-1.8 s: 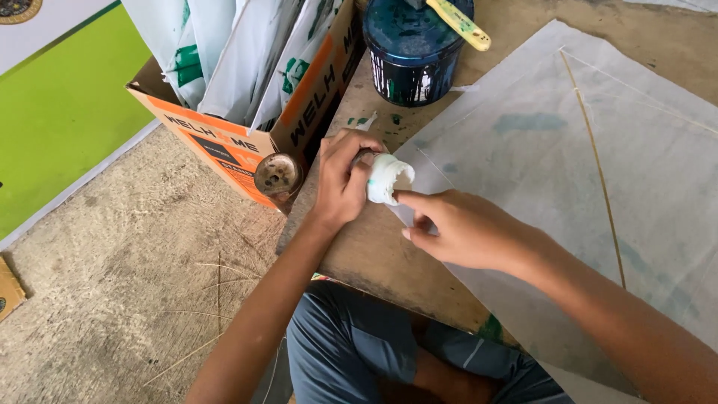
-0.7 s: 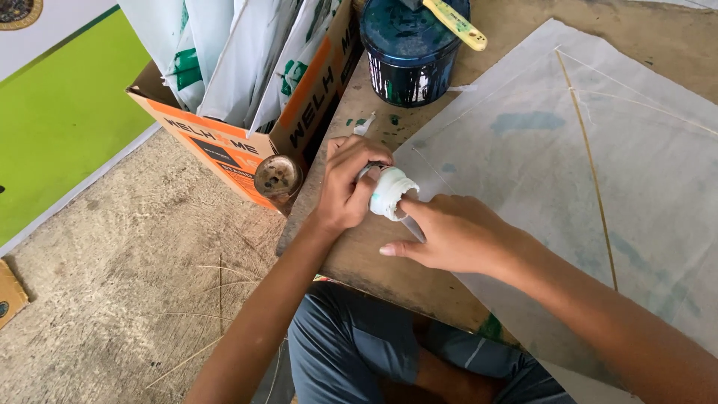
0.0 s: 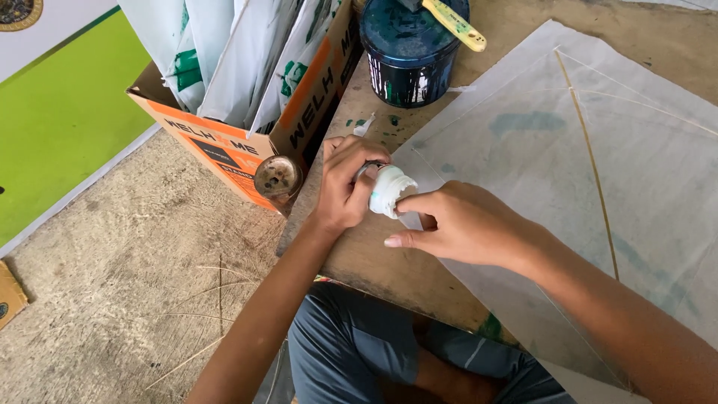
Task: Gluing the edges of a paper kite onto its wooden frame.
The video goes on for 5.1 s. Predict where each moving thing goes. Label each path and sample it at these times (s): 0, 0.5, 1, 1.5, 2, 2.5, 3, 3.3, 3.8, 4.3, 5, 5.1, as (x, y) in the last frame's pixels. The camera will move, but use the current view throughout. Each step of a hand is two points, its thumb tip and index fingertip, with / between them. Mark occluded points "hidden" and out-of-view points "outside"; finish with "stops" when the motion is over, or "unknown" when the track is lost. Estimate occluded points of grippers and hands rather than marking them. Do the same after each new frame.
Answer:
small white glue jar with red label: (386, 186) (383, 184) (379, 181) (375, 177) (367, 162) (337, 160) stops
thin bamboo kite frame with string: (604, 204) (604, 204) (604, 204) (604, 204) (604, 204) (604, 204) (604, 204) (601, 219) (614, 176) (615, 134) (679, 98) (680, 98)
left hand: (369, 164)/(387, 166) (365, 161)/(386, 163) (361, 157)/(380, 160) (353, 150)/(375, 153) (333, 135)/(363, 135) (283, 130)/(297, 90) (510, 140)/(509, 114) (552, 108)/(539, 120) (556, 169)/(555, 160) (579, 214)/(568, 202) (535, 166)/(502, 161) (540, 171)/(502, 172)
right hand: (395, 235)/(401, 219) (398, 237)/(394, 210) (400, 241)/(385, 195) (405, 237)/(386, 196) (418, 208)/(391, 166) (451, 195)/(428, 148) (584, 164)/(600, 109) (597, 214)/(607, 142) (621, 154)/(663, 98) (620, 153)/(668, 91) (625, 165)/(667, 95) (624, 164)/(667, 95)

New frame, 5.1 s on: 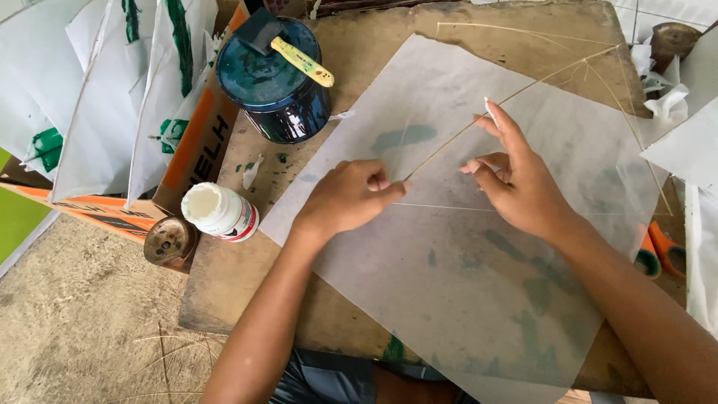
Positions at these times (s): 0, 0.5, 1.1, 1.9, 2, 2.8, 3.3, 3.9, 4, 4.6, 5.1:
thin bamboo kite frame with string: (503, 103) (528, 99) (530, 97) (522, 101) (522, 101) (528, 101) (529, 98) (527, 98) (527, 98) (533, 102) (474, 106)
left hand: (408, 189)/(384, 193) (433, 176)/(430, 182) (422, 186)/(422, 191) (420, 183)/(428, 190) (420, 182)/(427, 190) (422, 182)/(430, 190) (419, 177)/(429, 185) (424, 177)/(431, 185) (424, 177)/(431, 186) (421, 178)/(428, 188) (429, 211)/(434, 221)
right hand: (478, 168)/(493, 102) (463, 174)/(453, 140) (465, 178)/(431, 159) (460, 177)/(420, 167) (463, 177)/(422, 165) (460, 185)/(424, 169) (476, 180)/(442, 154) (462, 197)/(435, 177) (462, 198)/(432, 173) (484, 191)/(444, 149) (459, 200)/(429, 167)

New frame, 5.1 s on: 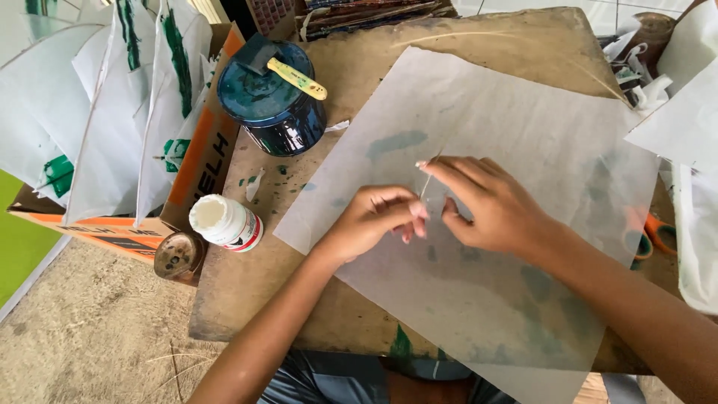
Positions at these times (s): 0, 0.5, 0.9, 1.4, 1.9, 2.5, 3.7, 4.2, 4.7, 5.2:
thin bamboo kite frame with string: (458, 107) (456, 97) (452, 93) (459, 101) (456, 95) (458, 93) (464, 101) (469, 112) stops
left hand: (423, 208)/(428, 217) (432, 217)/(436, 220) (423, 203)/(427, 210) (435, 221)/(434, 230) (429, 213)/(428, 220) (428, 214)/(427, 221) (434, 226)/(432, 237) (441, 241)/(437, 249) (432, 227)/(430, 236) (437, 233)/(434, 242)
right hand: (452, 196)/(420, 166) (455, 208)/(427, 172) (459, 208)/(421, 187) (478, 200)/(443, 155) (465, 214)/(433, 184) (476, 205)/(439, 171) (489, 193)/(455, 152) (494, 184)/(465, 142) (486, 194)/(455, 157) (485, 202)/(466, 142)

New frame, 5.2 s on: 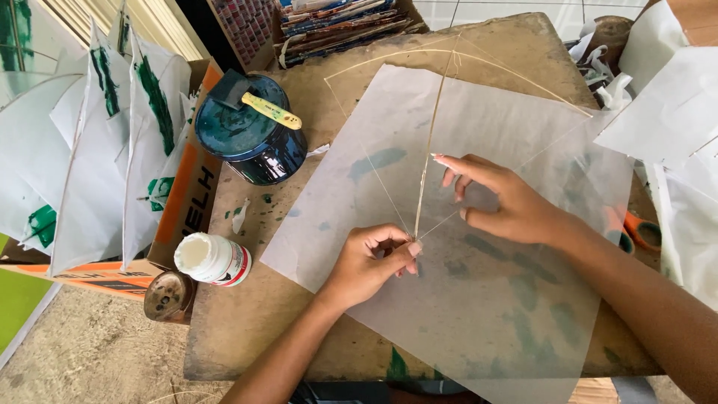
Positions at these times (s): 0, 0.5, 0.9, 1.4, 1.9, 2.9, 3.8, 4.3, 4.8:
left hand: (419, 248)/(417, 256) (420, 251)/(417, 262) (423, 257)/(419, 266) (429, 249)/(429, 258) (444, 261)/(446, 268) (435, 259)/(437, 267) (425, 250)/(424, 260) (421, 241)/(421, 249) (423, 247)/(422, 256)
right hand: (464, 212)/(438, 156) (439, 238)/(424, 175) (451, 209)/(431, 157) (446, 206)/(428, 155) (434, 195)/(447, 155) (441, 196)/(429, 157) (440, 173)/(436, 143) (440, 249)/(423, 199) (457, 150)/(447, 133)

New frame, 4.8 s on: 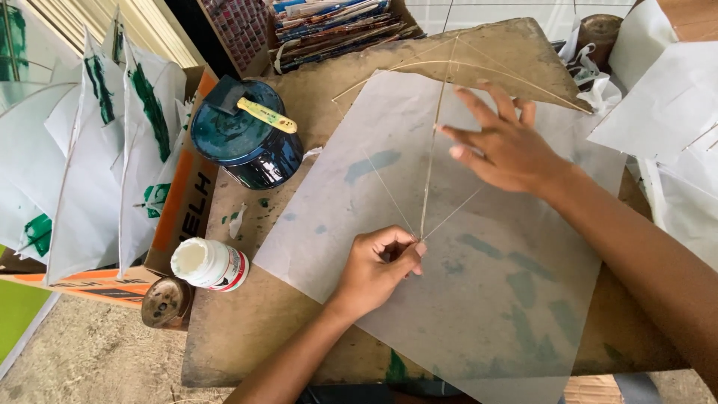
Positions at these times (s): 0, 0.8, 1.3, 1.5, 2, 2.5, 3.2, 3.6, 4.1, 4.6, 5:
small white glue jar with red label: (210, 265) (210, 265) (210, 265) (210, 265) (210, 265) (210, 265) (210, 265) (210, 262) (255, 270) (265, 272) (263, 275)
thin bamboo kite frame with string: (434, 130) (432, 151) (419, 187) (419, 188) (423, 180) (422, 189) stops
left hand: (422, 248)/(421, 256) (429, 277)/(426, 297) (423, 333)/(420, 356) (422, 338)/(419, 361) (423, 326)/(423, 341) (370, 290)/(370, 300) (154, 267)/(174, 273) (161, 260)/(165, 264) (222, 249)/(242, 239) (234, 257)/(247, 246) (232, 258)/(245, 247)
right hand: (454, 150)/(444, 133) (457, 246)/(427, 202) (446, 242)/(423, 213) (439, 228)/(426, 200) (479, 151)/(465, 116) (456, 200)/(427, 154) (225, 296)/(205, 255) (229, 306)/(207, 258) (275, 320)/(246, 282) (285, 330)/(268, 295) (282, 329)/(264, 298)

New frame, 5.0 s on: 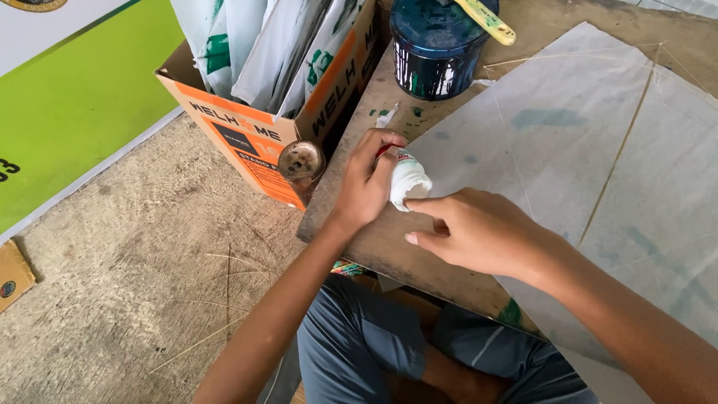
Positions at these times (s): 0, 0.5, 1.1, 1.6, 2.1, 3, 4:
small white glue jar with red label: (405, 178) (403, 174) (392, 177) (381, 148) (388, 154) stops
left hand: (390, 149)/(404, 144) (384, 147)/(401, 140) (339, 126)/(382, 112) (333, 100)/(370, 118) (434, 156)/(440, 146) (589, 160)/(592, 156) (580, 190)/(591, 194)
right hand: (421, 232)/(404, 199) (423, 233)/(407, 192) (522, 169)/(458, 162) (534, 179)/(472, 176) (506, 196)/(468, 172) (662, 195)/(637, 143) (649, 213)/(606, 174)

